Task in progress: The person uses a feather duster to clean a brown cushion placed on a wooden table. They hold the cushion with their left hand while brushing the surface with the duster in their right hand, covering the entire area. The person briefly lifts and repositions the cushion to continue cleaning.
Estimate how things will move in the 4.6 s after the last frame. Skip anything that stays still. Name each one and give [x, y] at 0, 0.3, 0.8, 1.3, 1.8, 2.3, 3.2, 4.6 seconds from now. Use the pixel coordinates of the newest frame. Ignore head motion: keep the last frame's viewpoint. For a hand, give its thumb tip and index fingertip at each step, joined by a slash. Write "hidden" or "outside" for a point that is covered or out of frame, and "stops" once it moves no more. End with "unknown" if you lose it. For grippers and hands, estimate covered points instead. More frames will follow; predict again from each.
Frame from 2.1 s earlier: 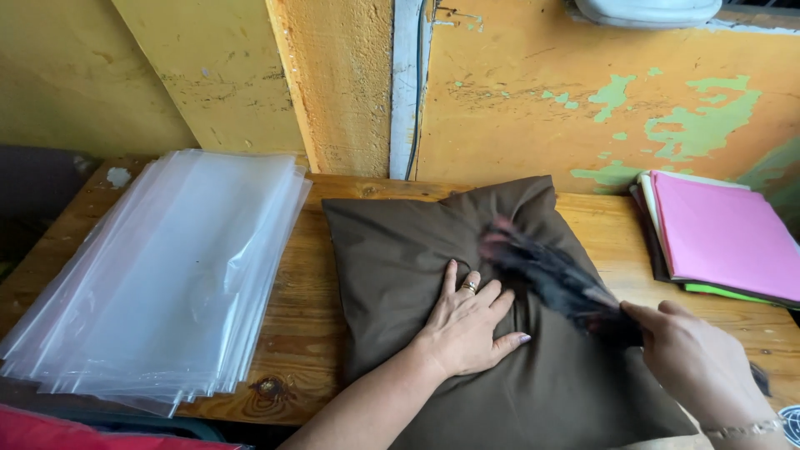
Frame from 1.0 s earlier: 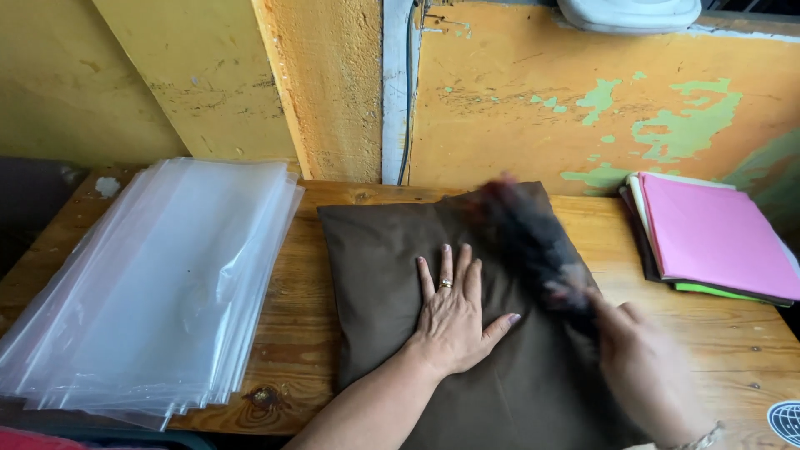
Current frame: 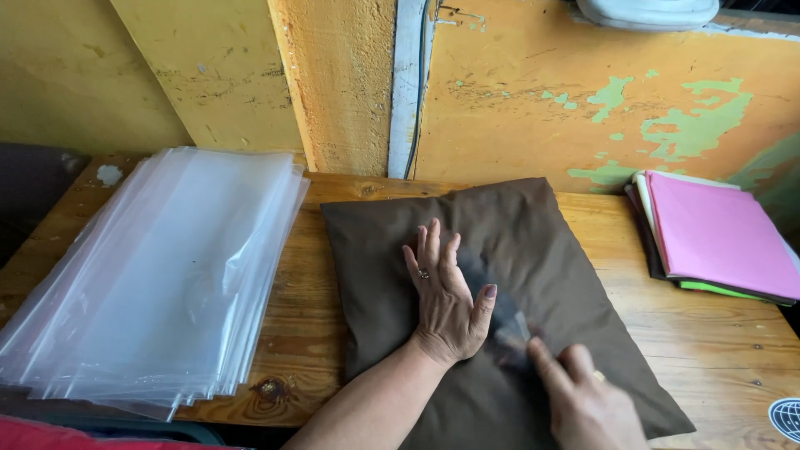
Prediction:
brown cushion: [494, 315] [487, 318] [483, 319] [510, 332] [488, 310] [478, 309] [477, 305] [476, 321]
dark feather duster: [512, 340] [601, 300] [566, 297] [653, 287] [653, 287] [653, 287] [653, 287] [581, 260]
left hand: [492, 287]/[457, 236] [500, 287]/[468, 251] [518, 322]/[474, 262] [540, 351]/[519, 270] [507, 271]/[487, 228] [463, 253]/[437, 224] [469, 251]/[436, 220] [451, 240]/[426, 201]
right hand: [560, 392]/[535, 341] [635, 335]/[620, 304] [612, 334]/[587, 297] [581, 299]/[601, 264] [530, 283]/[545, 255] [529, 280]/[539, 252] [557, 285]/[583, 250] [611, 289]/[593, 265]

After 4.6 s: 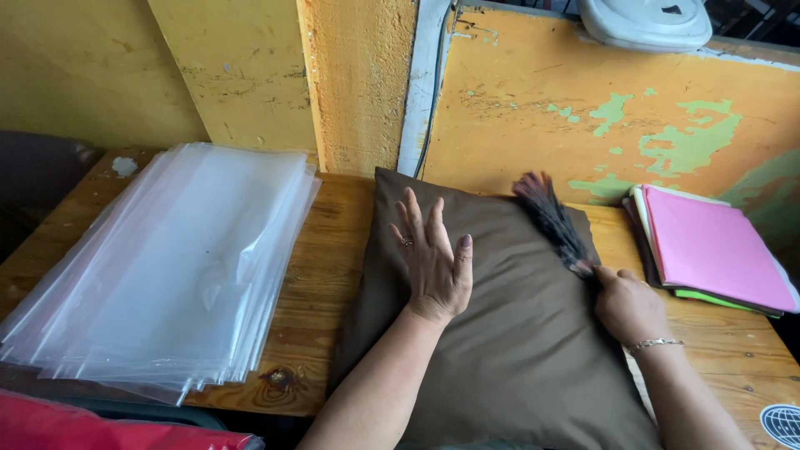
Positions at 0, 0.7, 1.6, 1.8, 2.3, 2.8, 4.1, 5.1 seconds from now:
brown cushion: [488, 315] [485, 315] [478, 306] [468, 299] [468, 298] [467, 302] [498, 314] [498, 318]
dark feather duster: [582, 266] [609, 296] [531, 316] [492, 311] [456, 284] [607, 316] [601, 313] [612, 278]
left hand: [466, 236]/[441, 200] [497, 264]/[467, 236] [495, 252]/[464, 204] [491, 257]/[463, 206] [480, 254]/[455, 200] [491, 268]/[456, 239] [493, 275]/[472, 239] [491, 274]/[471, 243]
right hand: [610, 294]/[593, 271] [622, 334]/[621, 328] [567, 356]/[548, 313] [537, 333]/[506, 298] [497, 322]/[481, 313] [612, 355]/[612, 354] [621, 342]/[611, 314] [630, 307]/[615, 282]

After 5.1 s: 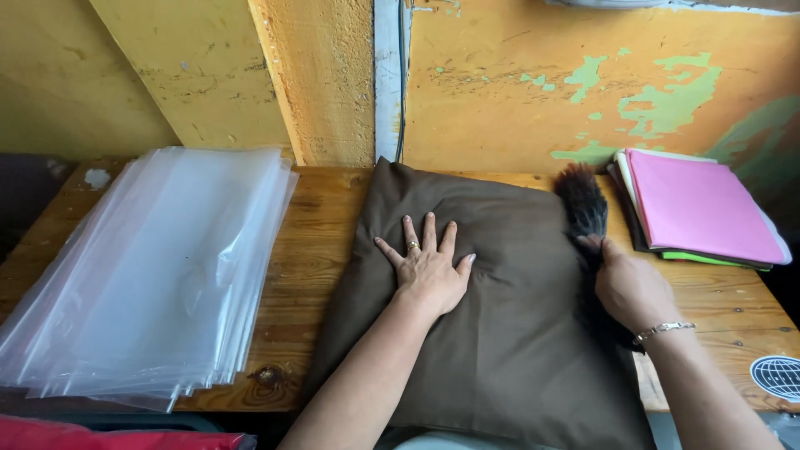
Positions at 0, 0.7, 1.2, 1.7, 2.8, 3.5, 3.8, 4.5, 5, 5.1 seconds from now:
brown cushion: [481, 297] [461, 295] [467, 293] [463, 294] [473, 274] [480, 298] [479, 293] [487, 318] stops
dark feather duster: [591, 247] [590, 283] [615, 248] [622, 251] [622, 251] [622, 251] [629, 254] [533, 235] [528, 215] [535, 217]
left hand: [471, 254]/[450, 225] [454, 249]/[423, 220] [454, 250]/[424, 221] [482, 289]/[474, 251] [441, 269]/[412, 234] [499, 278]/[473, 233] [519, 281]/[484, 232] [531, 309]/[514, 261] [526, 308]/[513, 260] [524, 306]/[510, 259]
right hand: [615, 274]/[600, 251] [602, 326]/[609, 282] [627, 273]/[619, 251] [519, 328]/[532, 275] [551, 297]/[575, 258] [578, 284]/[596, 246] [647, 290]/[642, 274] [565, 236]/[542, 224] [555, 226]/[537, 207] [566, 230]/[553, 215]

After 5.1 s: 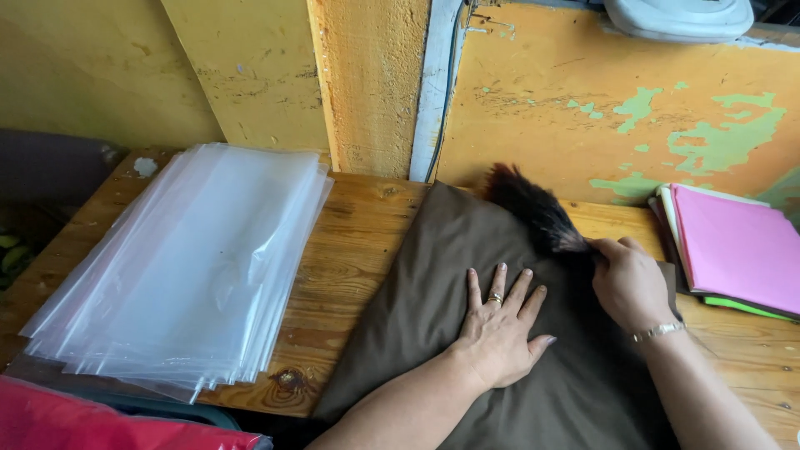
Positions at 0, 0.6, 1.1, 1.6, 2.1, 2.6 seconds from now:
brown cushion: [512, 344] [515, 339] [511, 341] [506, 336] [506, 320] [501, 325]
dark feather duster: [572, 245] [686, 318] [688, 324] [655, 313] [612, 305] [685, 278]
left hand: [553, 336]/[542, 285] [566, 343]/[537, 284] [531, 342]/[504, 283] [525, 308]/[502, 261] [519, 290]/[495, 245] [532, 309]/[501, 256]
right hand: [603, 261]/[589, 243] [711, 352]/[706, 323] [713, 348]/[701, 327] [683, 344]/[667, 305] [652, 342]/[630, 301] [602, 307]/[609, 279]

